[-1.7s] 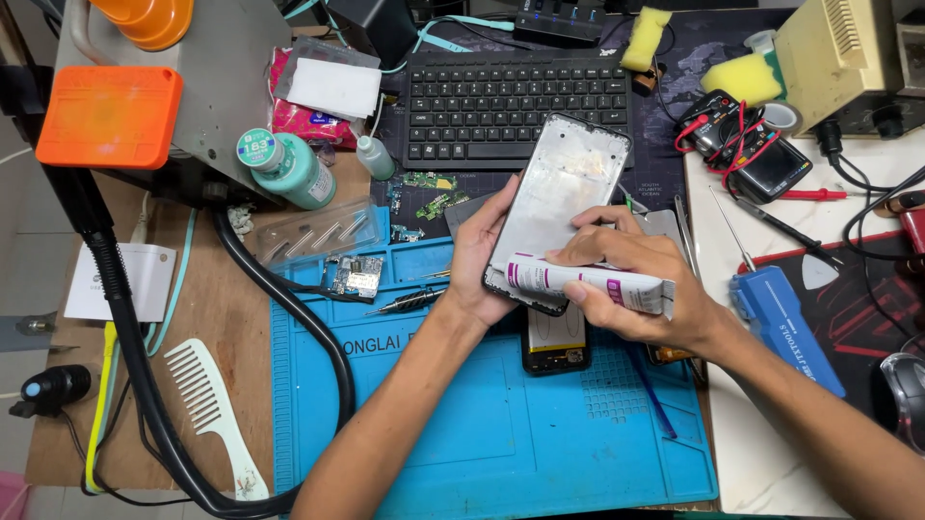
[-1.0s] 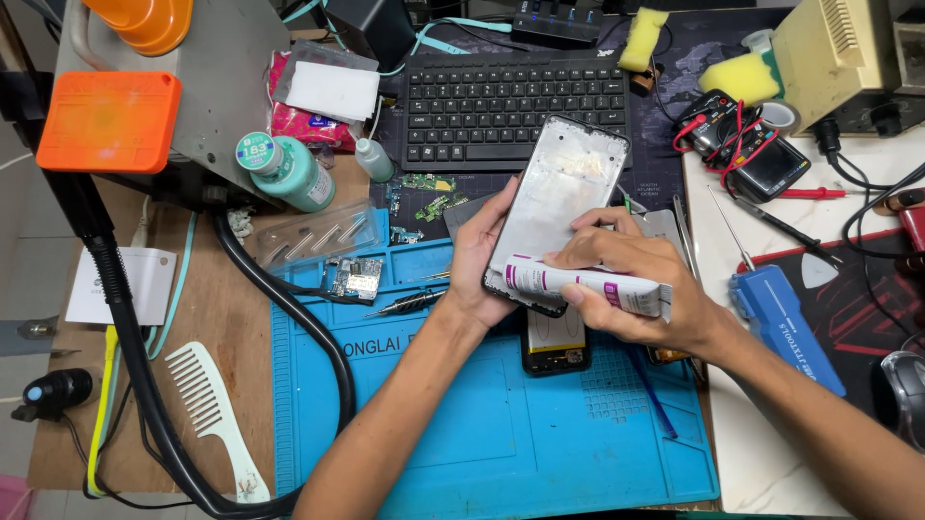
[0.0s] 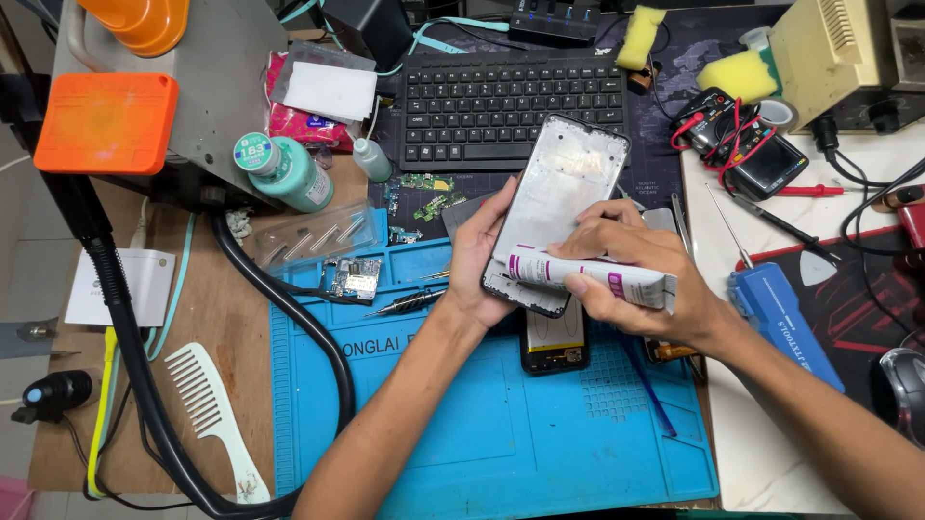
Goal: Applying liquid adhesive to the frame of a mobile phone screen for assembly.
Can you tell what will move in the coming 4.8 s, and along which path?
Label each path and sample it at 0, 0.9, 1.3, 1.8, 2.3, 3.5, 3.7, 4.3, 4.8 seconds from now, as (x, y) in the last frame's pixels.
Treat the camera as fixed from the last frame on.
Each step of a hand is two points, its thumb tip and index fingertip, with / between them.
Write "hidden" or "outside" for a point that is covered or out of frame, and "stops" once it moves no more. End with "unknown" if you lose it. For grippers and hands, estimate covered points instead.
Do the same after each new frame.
white and purple glue tube: (588, 276) (592, 273) (590, 275) (594, 273) (597, 269) (601, 262) (601, 261) (598, 267) (598, 270)
right hand: (567, 282)/(567, 268) (572, 275)/(573, 263) (570, 278)/(571, 266) (573, 275)/(573, 260) (573, 272)/(573, 258) (581, 263)/(579, 248) (583, 265)/(580, 246) (576, 270)/(576, 256) (577, 273)/(577, 259)

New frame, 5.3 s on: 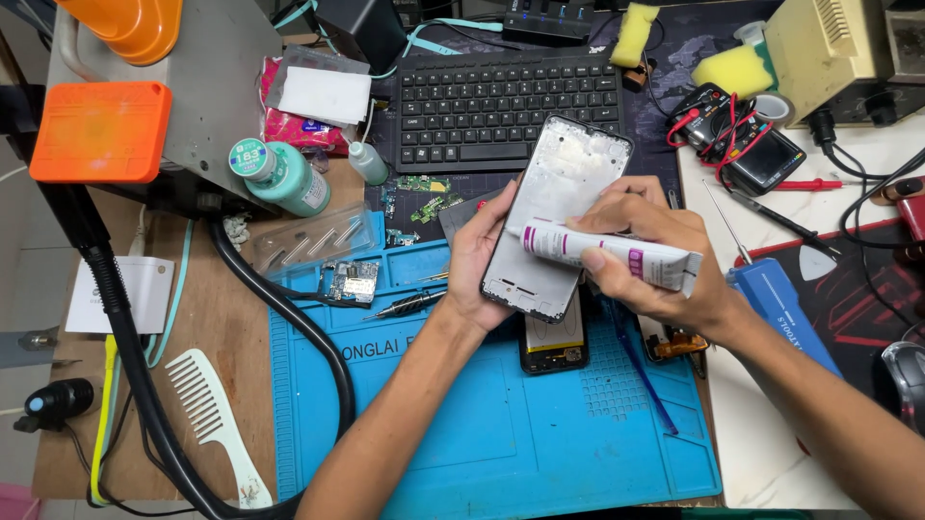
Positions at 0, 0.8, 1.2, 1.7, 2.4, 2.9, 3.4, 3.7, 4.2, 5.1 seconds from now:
white and purple glue tube: (604, 253) (642, 211) (638, 215) (635, 220) (636, 220) (633, 221) (633, 224) (631, 223) (607, 262) (593, 273)
left hand: (516, 191)/(552, 180) (537, 192)/(576, 173) (538, 190)/(577, 169) (533, 194)/(571, 173) (535, 195)/(575, 177) (531, 190)/(575, 179) (532, 189)/(576, 178) (532, 192)/(575, 178) (511, 184)/(552, 176) (510, 184)/(551, 180)
right hand: (587, 258)/(589, 239) (632, 203)/(628, 172) (621, 209)/(621, 183) (617, 215)/(613, 189) (620, 216)/(614, 188) (612, 216)/(611, 192) (612, 218)/(611, 197) (610, 219)/(609, 195) (584, 271)/(582, 247) (568, 276)/(571, 262)

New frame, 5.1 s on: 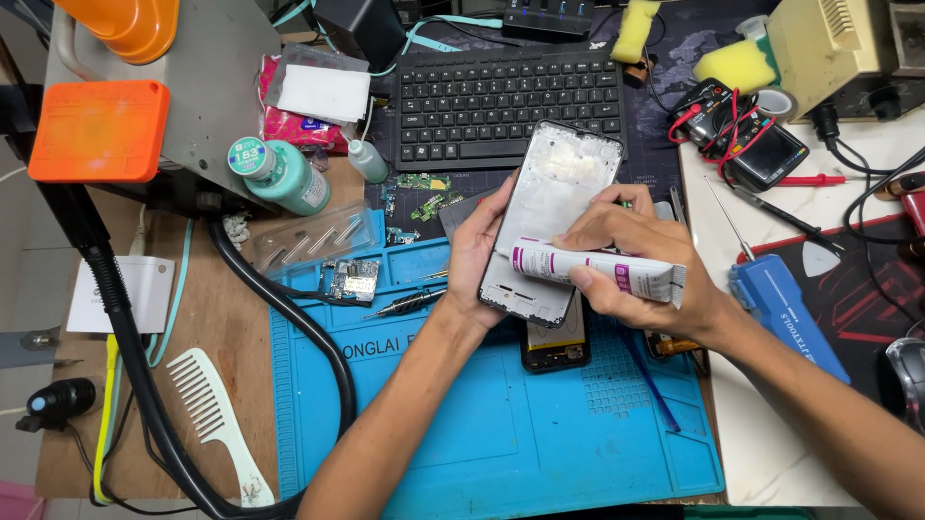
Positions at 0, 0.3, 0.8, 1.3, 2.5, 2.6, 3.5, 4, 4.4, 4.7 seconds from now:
right hand: (570, 274)/(572, 259) (572, 271)/(572, 256) (569, 274)/(569, 259) (570, 269)/(570, 258) (578, 259)/(578, 245) (582, 254)/(583, 240) (582, 257)/(582, 241) stops

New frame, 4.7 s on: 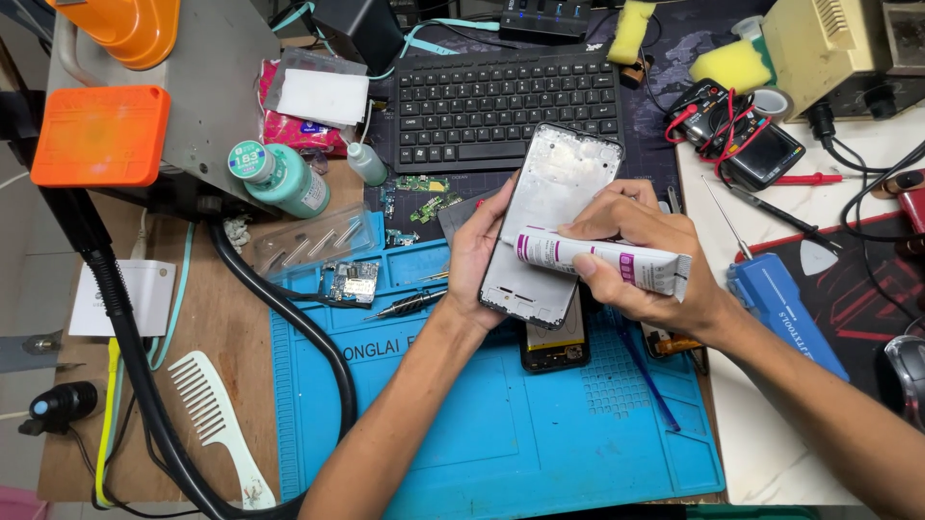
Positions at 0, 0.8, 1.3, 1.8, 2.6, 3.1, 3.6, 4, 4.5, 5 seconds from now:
white and purple glue tube: (598, 259) (623, 225) (618, 230) (616, 231) (616, 233) (614, 234) (617, 230) (613, 238) stops
right hand: (576, 260)/(575, 246) (608, 221)/(606, 195) (597, 222)/(598, 199) (598, 223)/(596, 203) (599, 225)/(593, 203) (596, 230)/(592, 213) (600, 227)/(596, 209) (590, 235)/(588, 215) stops

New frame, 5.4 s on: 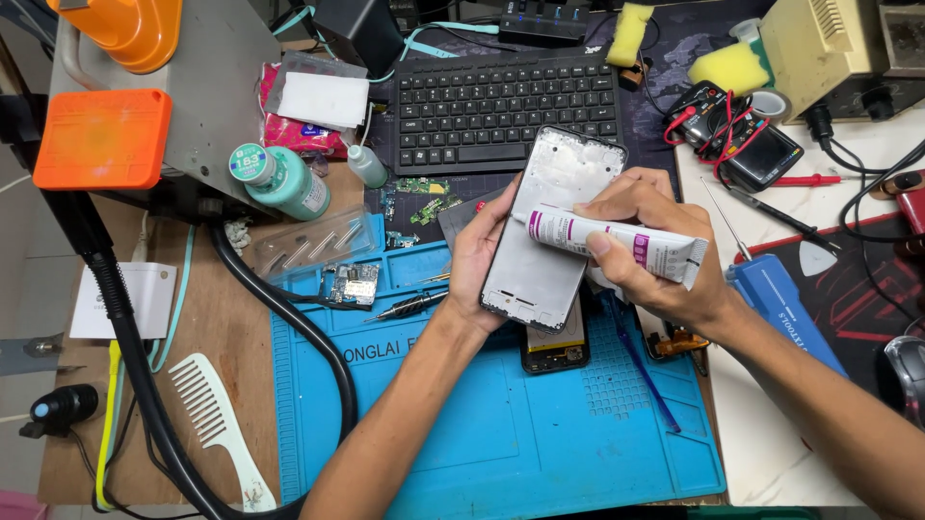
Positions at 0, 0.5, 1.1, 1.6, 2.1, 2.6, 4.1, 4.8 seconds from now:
silver phone frame with black rim: (552, 228) (553, 227) (553, 227) (552, 228) (552, 229) (551, 227) (549, 212) (582, 217)
white and purple glue tube: (613, 241) (612, 240) (611, 246) (610, 246) (608, 247) (606, 250) (736, 182) (740, 249)
left hand: (512, 197)/(546, 180) (512, 197)/(546, 180) (513, 195)/(548, 178) (512, 194)/(547, 177) (509, 190)/(548, 176) (516, 186)/(554, 170) (501, 166)/(586, 167) (453, 224)/(529, 187)
right hand: (590, 241)/(587, 219) (589, 239)/(587, 220) (588, 244)/(586, 224) (587, 246)/(587, 223) (584, 248)/(582, 225) (584, 250)/(582, 230) (746, 197)/(749, 134) (714, 259)/(747, 210)

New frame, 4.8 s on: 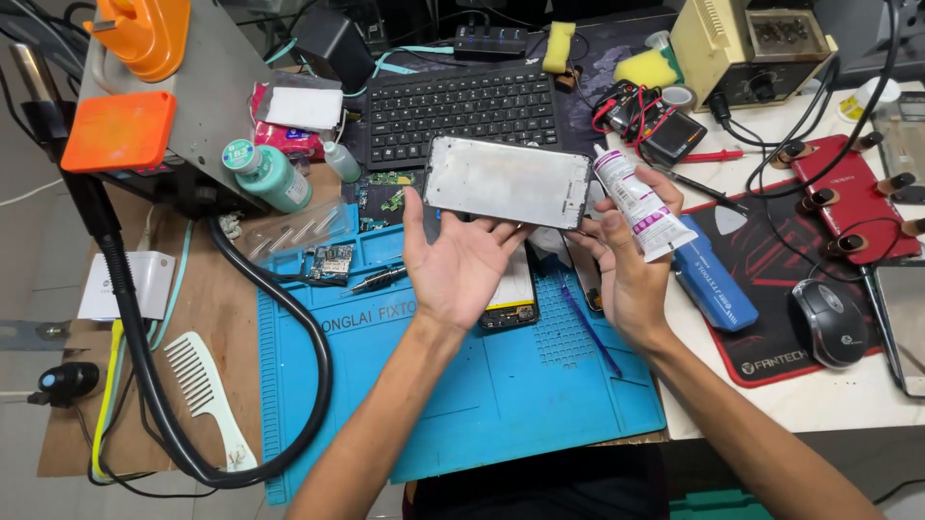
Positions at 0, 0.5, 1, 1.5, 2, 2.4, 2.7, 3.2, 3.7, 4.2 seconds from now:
silver phone frame with black rim: (507, 182) (569, 255) (556, 294) (508, 241) (508, 254) (523, 270) (523, 273) (531, 298) stops
white and purple glue tube: (640, 202) (674, 198) (634, 195) (641, 194) (609, 212) (599, 238) (598, 245) stops
left hand: (398, 189)/(465, 161) (473, 244)/(525, 274) (523, 244)/(599, 278) (486, 196)/(551, 205) (483, 209)/(535, 195) (500, 225)/(532, 199) (495, 229)/(527, 200) (455, 240)/(478, 220) (454, 257)/(477, 236) (456, 263)/(479, 241)
right hand: (616, 209)/(647, 172) (697, 194)/(681, 171) (668, 190)/(628, 166) (644, 190)/(636, 174) (591, 218)/(612, 186) (588, 236)/(603, 213) (581, 241)/(592, 223) stops

